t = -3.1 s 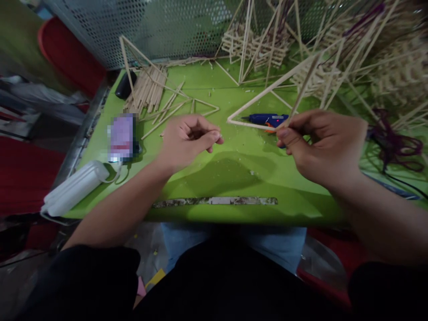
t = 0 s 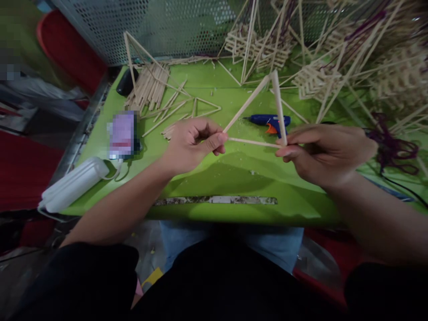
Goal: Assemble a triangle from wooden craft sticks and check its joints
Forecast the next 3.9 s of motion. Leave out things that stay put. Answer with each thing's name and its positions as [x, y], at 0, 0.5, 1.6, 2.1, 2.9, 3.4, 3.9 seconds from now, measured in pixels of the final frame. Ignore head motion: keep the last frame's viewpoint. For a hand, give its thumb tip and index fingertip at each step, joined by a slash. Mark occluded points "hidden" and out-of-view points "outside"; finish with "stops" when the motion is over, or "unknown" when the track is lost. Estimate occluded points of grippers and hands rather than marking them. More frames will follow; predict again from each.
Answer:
wooden craft stick triangle: [261, 118] [268, 131] [274, 100] [256, 117] [235, 122] [240, 125] [241, 125]
left hand: [232, 136]/[222, 142] [244, 150]/[230, 158] [223, 129]/[225, 132] [224, 152]/[238, 133] [233, 144]/[228, 145] [236, 149]/[231, 147] [238, 149]/[232, 148]
right hand: [273, 149]/[278, 150] [285, 165]/[286, 159] [294, 119]/[290, 128] [277, 127]/[275, 135] [266, 137]/[263, 133] [254, 162]/[248, 124] [251, 158]/[251, 151]

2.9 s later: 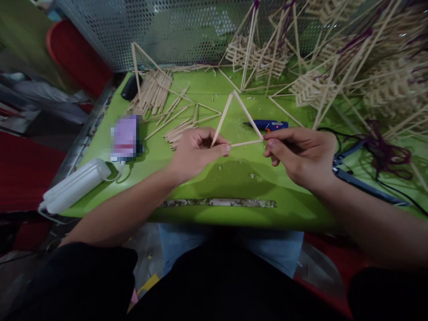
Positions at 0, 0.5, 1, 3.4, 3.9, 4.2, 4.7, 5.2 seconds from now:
wooden craft stick triangle: [235, 127] [240, 130] [241, 130] [244, 134] [249, 152] [248, 155] [254, 148] [252, 159]
left hand: [233, 148]/[228, 148] [236, 152]/[231, 150] [238, 153]/[233, 152] [230, 141]/[221, 140] [235, 155]/[226, 155] [234, 156]/[226, 155] [234, 156]/[226, 156] [238, 168]/[231, 163]
right hand: [265, 142]/[262, 138] [253, 165]/[247, 129] [251, 162]/[251, 155] [352, 92]/[351, 84] [288, 143]/[270, 138] [275, 155]/[278, 153] [298, 130]/[300, 137] [286, 143]/[283, 147]

